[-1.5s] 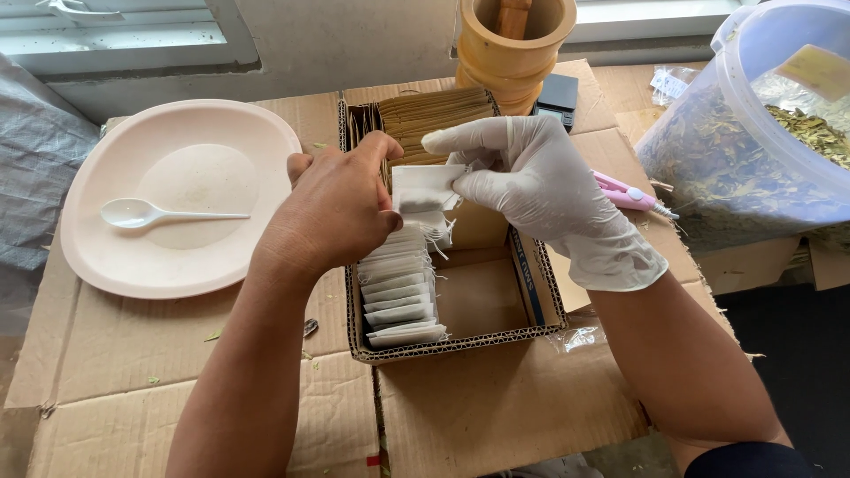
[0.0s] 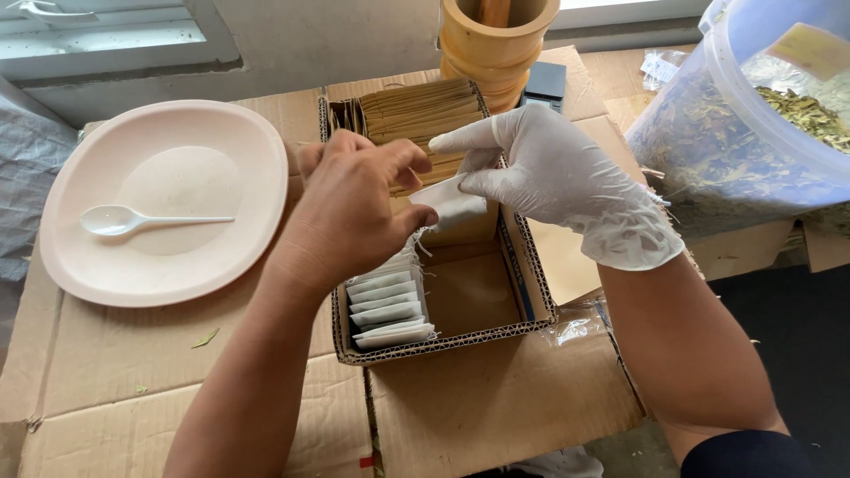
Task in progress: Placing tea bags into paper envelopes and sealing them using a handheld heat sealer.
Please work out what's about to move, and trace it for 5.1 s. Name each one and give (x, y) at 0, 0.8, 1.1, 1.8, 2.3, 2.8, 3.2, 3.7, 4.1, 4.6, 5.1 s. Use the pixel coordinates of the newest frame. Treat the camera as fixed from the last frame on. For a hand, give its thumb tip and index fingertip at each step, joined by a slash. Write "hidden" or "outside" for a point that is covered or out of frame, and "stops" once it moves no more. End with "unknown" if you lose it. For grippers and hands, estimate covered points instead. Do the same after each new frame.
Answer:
white tea bag: (449, 204) (455, 226) stops
left hand: (438, 220)/(426, 176) (435, 224)/(421, 222) (424, 240)/(417, 232) (435, 230)/(417, 217) (427, 211)/(410, 217) (407, 188)/(394, 188) (397, 168)/(407, 171) (350, 145)/(417, 106) (387, 182)/(441, 132) (468, 227)/(456, 147) (537, 173)/(515, 170)
right hand: (483, 184)/(430, 149) (493, 192)/(432, 152) (482, 208)/(436, 140) (481, 196)/(434, 140) (478, 212)/(431, 146) (457, 207)/(428, 132) (466, 192)/(434, 169) (463, 179)/(449, 135) (462, 193)/(438, 143) (466, 216)/(451, 170) (547, 174)/(541, 164)

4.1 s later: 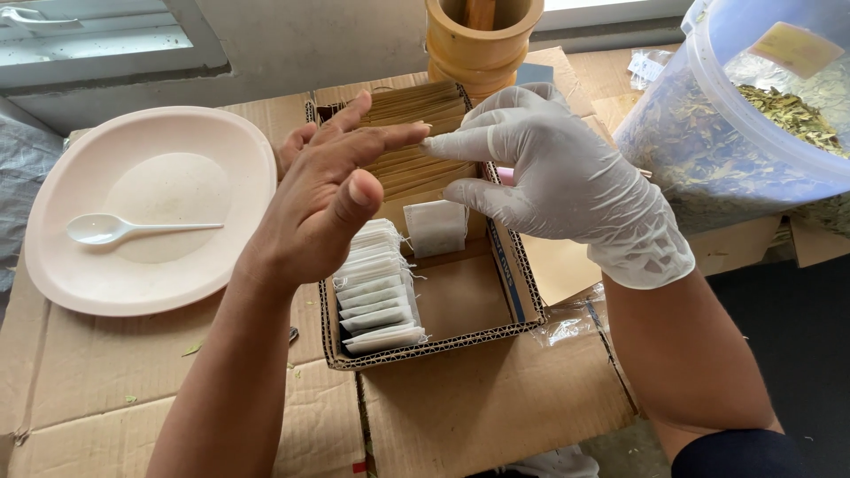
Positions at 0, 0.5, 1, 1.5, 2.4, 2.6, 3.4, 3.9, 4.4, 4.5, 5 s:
white tea bag: (436, 227) (436, 227) (436, 227) (436, 227) (436, 227) (436, 227) (436, 227) (436, 227) (441, 229) (438, 229) (423, 214)
pink handheld heat sealer: (506, 174) (506, 174) (506, 174) (506, 174) (553, 191) (558, 187) (529, 175) (481, 153) (501, 168) (500, 170) (495, 172)
left hand: (368, 186)/(425, 135) (455, 229)/(441, 149) (524, 174)/(502, 171) (548, 186)/(540, 149) (556, 179)/(538, 153) (541, 191)/(541, 147) (487, 205)/(496, 121) (422, 229)/(406, 188) (421, 220)/(411, 216) (416, 213)/(408, 217) (402, 201)/(390, 204)
right hand: (449, 195)/(424, 146) (452, 218)/(437, 173) (534, 175)/(527, 165) (586, 163)/(581, 135) (596, 194)/(577, 170) (612, 177)/(581, 155) (533, 188)/(536, 128) (457, 191)/(449, 111) (499, 187)/(485, 148) (501, 188)/(489, 151) (487, 195)/(475, 165)

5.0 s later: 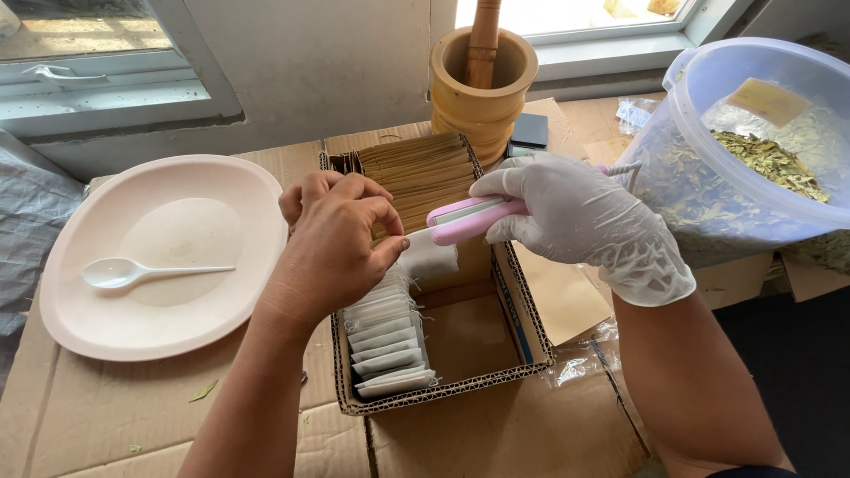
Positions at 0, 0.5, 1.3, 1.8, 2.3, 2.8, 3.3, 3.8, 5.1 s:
white tea bag: (428, 255) (426, 234) (425, 245) (427, 247) (428, 248) (428, 244) (427, 242) (423, 242) (417, 231)
pink handheld heat sealer: (494, 212) (490, 202) (455, 213) (456, 217) (457, 217) (457, 215) (457, 214) (452, 212) (441, 200)
left hand: (409, 244)/(397, 247) (425, 251)/(399, 218) (419, 244)/(408, 240) (424, 246)/(409, 237) (426, 253)/(406, 245) (424, 248)/(400, 250) (428, 259)/(403, 222) (408, 226)/(408, 209) (404, 214)/(390, 191)
right hand: (490, 237)/(477, 209) (491, 217)/(483, 206) (445, 240)/(436, 202) (449, 238)/(433, 202) (448, 239)/(436, 202) (455, 233)/(433, 198) (457, 222)/(433, 197) (437, 236)/(452, 225) (445, 197)/(450, 186)

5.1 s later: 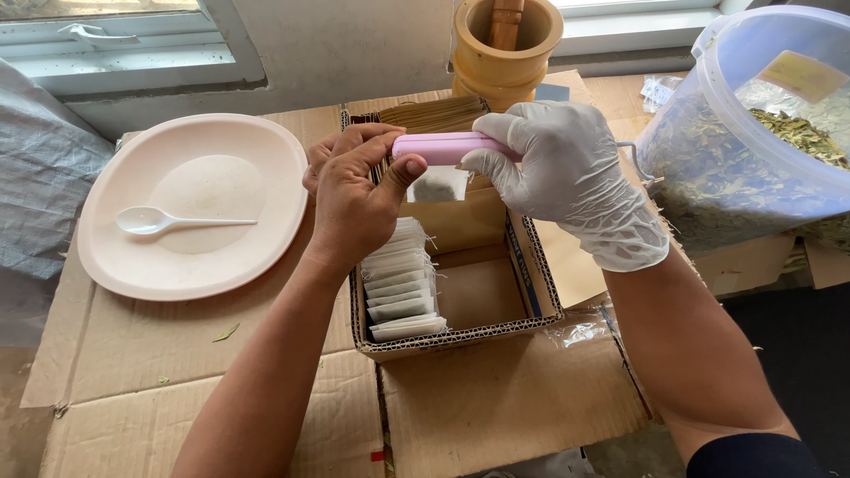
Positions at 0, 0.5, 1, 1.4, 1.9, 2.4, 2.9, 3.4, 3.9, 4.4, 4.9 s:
white tea bag: (438, 183) (436, 180) (439, 187) (436, 184) (433, 184) (435, 186) (436, 186) (435, 186) (435, 186) (434, 186) (469, 200)
pink handheld heat sealer: (465, 147) (461, 145) (459, 150) (457, 149) (456, 147) (459, 151) (457, 151) (457, 152) (457, 153) (457, 153) (492, 169)
left hand: (428, 161)/(415, 141) (419, 157)/(411, 139) (420, 162)/(414, 146) (418, 161)/(413, 145) (415, 159)/(409, 145) (418, 164)/(412, 149) (418, 163)/(414, 150) (415, 162)/(412, 149) (417, 162)/(412, 150) (416, 162)/(413, 150) (449, 192)/(431, 162)
right hand: (469, 146)/(474, 136) (460, 154)/(479, 135) (464, 160)/(479, 139) (462, 158)/(475, 136) (460, 153)/(475, 141) (462, 157)/(485, 156) (462, 155)/(489, 158) (462, 156)/(496, 160) (461, 155)/(491, 161) (463, 156)/(493, 160) (499, 172)/(510, 165)

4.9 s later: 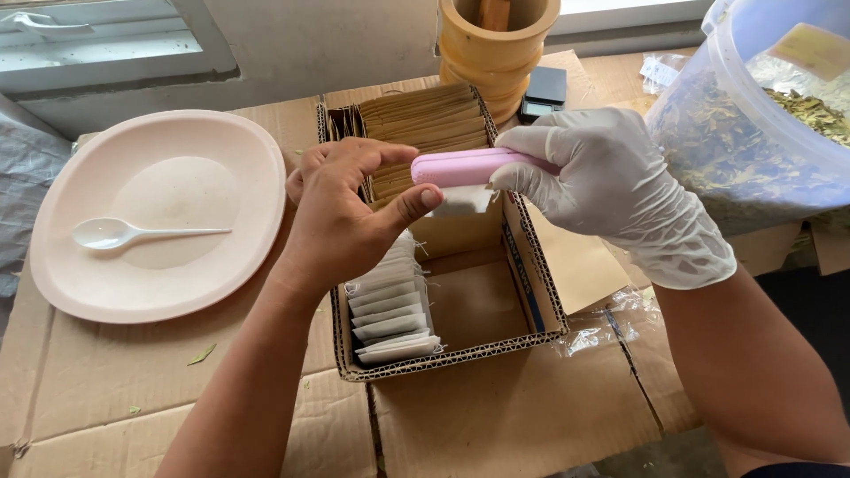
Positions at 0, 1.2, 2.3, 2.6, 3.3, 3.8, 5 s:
white tea bag: (462, 199) (440, 194) (445, 205) (451, 214) (455, 242) stops
pink handheld heat sealer: (486, 166) (459, 157) (464, 169) (469, 171) (476, 168) (542, 147) (588, 160)
left hand: (438, 196)/(418, 160) (419, 172)/(408, 176) (425, 180)/(411, 178) (427, 186)/(409, 173) (435, 186)/(413, 164) (496, 166)/(470, 134) (565, 227)/(538, 186)
right hand: (495, 170)/(507, 161) (465, 160)/(479, 152) (468, 171)/(484, 162) (478, 182)/(480, 156) (484, 181)/(491, 148) (542, 166)/(543, 121) (582, 174)/(588, 148)

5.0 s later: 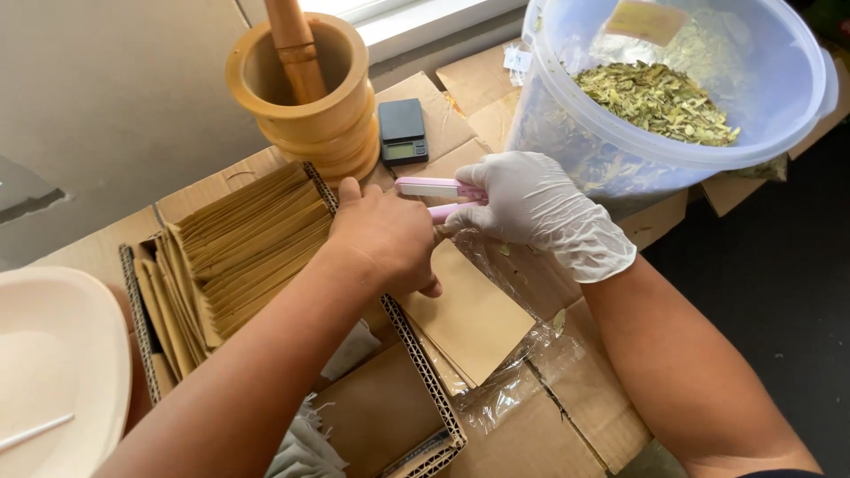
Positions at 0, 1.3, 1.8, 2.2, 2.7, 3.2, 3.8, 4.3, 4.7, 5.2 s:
pink handheld heat sealer: (458, 199) (476, 228) stops
brown paper envelope: (466, 312) (465, 264) (358, 243) (184, 385) (214, 394) (252, 376) (211, 391) (193, 383) (188, 387) (193, 383)
left hand: (449, 289)/(412, 247) (440, 250)/(427, 237) (321, 257)/(315, 233) (171, 411)/(176, 361) (299, 430)/(133, 269) (342, 411)/(166, 260) (282, 413)/(172, 339) (279, 407)/(157, 334) (294, 403)/(160, 332) (297, 406)/(156, 327)
right hand: (454, 219)/(455, 185) (458, 189)/(447, 175) (562, 158)/(419, 195) (244, 300)/(232, 263) (224, 318)/(169, 228) (225, 310)/(179, 221) (224, 351)/(169, 251) (208, 316)/(166, 237) (186, 341)/(149, 259) (212, 326)/(154, 255)

